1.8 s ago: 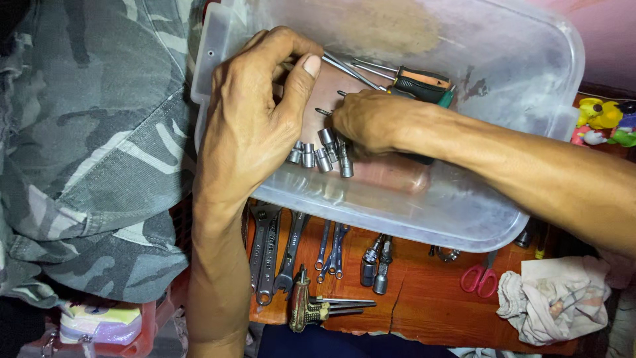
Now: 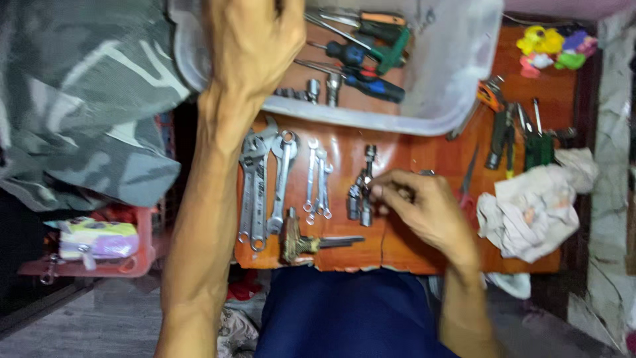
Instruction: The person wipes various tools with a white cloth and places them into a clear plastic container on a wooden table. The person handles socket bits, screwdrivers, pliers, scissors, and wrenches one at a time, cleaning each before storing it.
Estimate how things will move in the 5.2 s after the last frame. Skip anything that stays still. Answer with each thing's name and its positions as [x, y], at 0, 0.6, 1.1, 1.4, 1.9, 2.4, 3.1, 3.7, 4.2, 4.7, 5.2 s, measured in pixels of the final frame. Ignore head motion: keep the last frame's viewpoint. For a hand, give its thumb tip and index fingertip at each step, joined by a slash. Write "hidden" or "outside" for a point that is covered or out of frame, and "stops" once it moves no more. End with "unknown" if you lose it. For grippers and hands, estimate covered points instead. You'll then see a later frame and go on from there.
long jointed socket extension: [368, 185] [376, 193] [376, 196] [382, 191] [383, 191] [390, 205] [427, 178] [345, 18] [328, 44] [326, 50] [326, 36]
chrome socket with bit tip: [357, 187] [369, 191] [365, 180] [346, 170] [355, 198] [341, 191] [319, 118] [291, 24] [290, 41] [291, 41] [291, 70]
short chrome socket: [354, 208] [354, 208] [354, 208] [354, 208] [359, 216] [354, 201] [381, 177] [347, 41] [334, 68] [332, 96] [332, 96]
right hand: [376, 193]/[371, 188] [377, 172]/[393, 190] [383, 173]/[390, 187] [392, 169]/[388, 187] [394, 168]/[389, 188] [399, 178]/[384, 192] [387, 200]/[384, 173] [343, 42]/[369, 61] [333, 67]/[356, 64] [339, 73]/[356, 67] [340, 56]/[346, 44]

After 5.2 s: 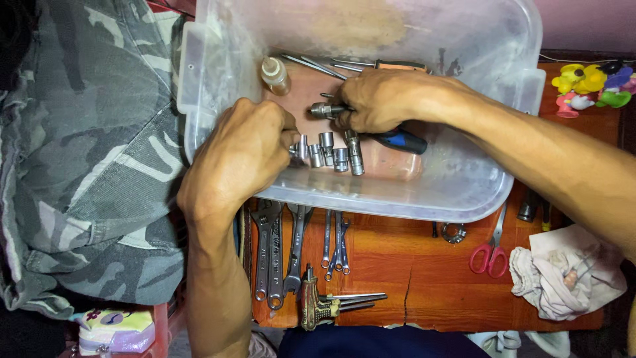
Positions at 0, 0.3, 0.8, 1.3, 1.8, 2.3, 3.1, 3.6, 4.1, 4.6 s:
long jointed socket extension: [329, 110] [329, 117] [379, 149] [383, 158] [351, 151] stops
chrome socket with bit tip: [295, 149] [309, 168] [309, 168] [309, 168] [309, 168] hidden hidden hidden hidden hidden
bunch of small combination wrenches: [336, 244] [336, 244] [336, 244] [336, 244] [336, 244] [336, 244] [336, 244] [336, 244] [322, 259] [313, 261]
left hand: [283, 139]/[289, 128] [264, 137]/[275, 115] [280, 117]/[277, 115] [296, 116]/[278, 118] [294, 114]/[289, 109] [235, 113]/[243, 122] [307, 290]/[306, 287] [288, 309]/[285, 308] [296, 310]/[292, 310] [298, 321]/[295, 317]
right hand: [344, 126]/[349, 110] [356, 132]/[361, 118] [373, 146]/[377, 134] [368, 148]/[361, 136] [353, 96]/[352, 86] [596, 165]/[566, 192] [367, 272]/[372, 275] [312, 256]/[348, 259] [319, 267]/[343, 255] [323, 271]/[324, 241]

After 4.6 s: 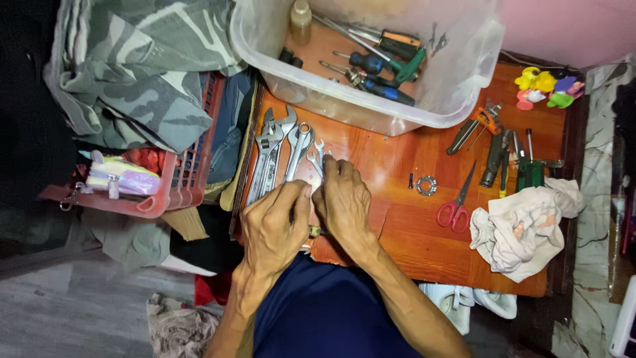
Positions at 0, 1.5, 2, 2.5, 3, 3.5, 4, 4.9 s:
bunch of small combination wrenches: [319, 164] [357, 166] [372, 169] [368, 164] [358, 169] [341, 172] [340, 180] [367, 209]
left hand: [305, 190]/[303, 187] [344, 186]/[341, 181] [344, 171]/[352, 156] [353, 164]/[363, 149] [333, 144]/[337, 159] [308, 152]/[319, 170] [309, 159]/[319, 164] [349, 173]/[369, 177]
right hand: [322, 190]/[328, 159] [370, 174]/[376, 168] [377, 175]/[381, 169] [376, 174]/[379, 171] [372, 173]/[374, 169] [356, 171]/[361, 163] [356, 180]/[366, 179] [374, 176]/[370, 171]

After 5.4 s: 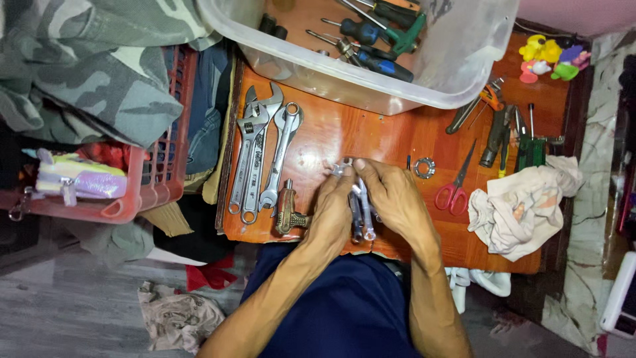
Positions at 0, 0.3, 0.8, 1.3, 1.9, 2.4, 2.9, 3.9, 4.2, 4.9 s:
bunch of small combination wrenches: [361, 206] [359, 203] [344, 167] [330, 173] [399, 108] outside outside outside outside outside
left hand: [350, 168]/[363, 166] [345, 156]/[359, 159] [316, 133]/[336, 133] [316, 134]/[339, 150] [326, 70]/[316, 30] [331, 65]/[322, 23] [246, 13]/outside [253, 35]/[266, 11] [258, 33]/[264, 17] [259, 24]/[260, 13]
right hand: [360, 161]/[356, 159] [363, 156]/[357, 143] [363, 189]/[360, 203] [347, 202]/[341, 204] [416, 134]/[417, 136] [410, 7]/[428, 31] [350, 6]/[373, 10] outside outside outside

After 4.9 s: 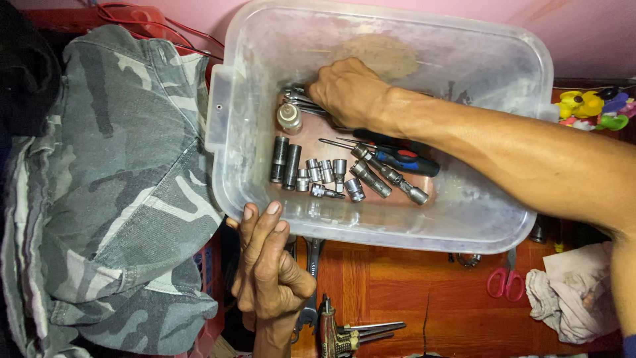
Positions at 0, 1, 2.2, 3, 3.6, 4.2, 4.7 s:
bunch of small combination wrenches: [303, 101] [324, 109] stops
dark long socket tool with chrome end: [539, 231] [539, 231] [539, 231] [580, 254] [456, 255] [429, 246] [418, 249]
white cloth: [574, 296] [574, 296] [574, 296] [574, 296] [582, 292] [506, 279] [493, 289]
left hand: [282, 249]/[280, 223] [359, 296]/[346, 260] [423, 295]/[423, 273] [464, 300]/[469, 293] [452, 294]/[454, 277] [459, 262]/[448, 257] [427, 276]/[399, 240]
right hand: [329, 104]/[332, 102] [542, 241]/[532, 234] [533, 275]/[533, 263] [554, 278]/[540, 276] [602, 310]/outside [507, 288]/[514, 278] [525, 287]/[527, 283]

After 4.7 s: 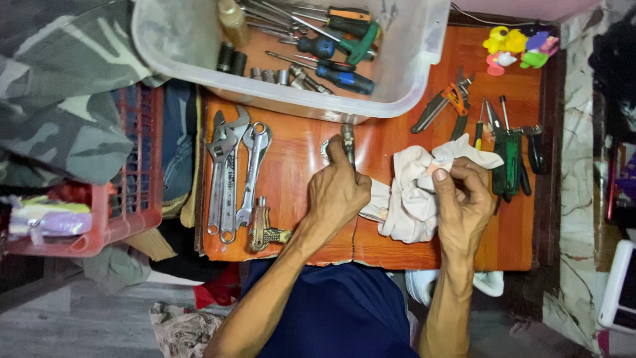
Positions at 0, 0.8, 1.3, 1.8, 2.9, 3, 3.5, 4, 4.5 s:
dark long socket tool with chrome end: [349, 146] [379, 203] [388, 177] [370, 192] [388, 181] [378, 170] [403, 154] [456, 143] [305, 16]
white cloth: [419, 189] [381, 172] [403, 170] [380, 174] [417, 183] [416, 184] [385, 182] stops
left hand: [358, 175]/[335, 142] [389, 197]/[381, 192] [376, 186]/[382, 201] [359, 171]/[375, 208] [372, 181]/[367, 199] [363, 172]/[365, 193] [385, 182]/[388, 148] [235, 49]/[237, 26] [233, 46]/[237, 38]
right hand: [439, 172]/[443, 172] [399, 165]/[400, 157] [454, 149]/[435, 137] [401, 164]/[400, 153] [444, 143]/[450, 135] [451, 152]/[465, 139] [395, 166]/[384, 163] [425, 156]/[422, 131] [305, 34]/[326, 27]

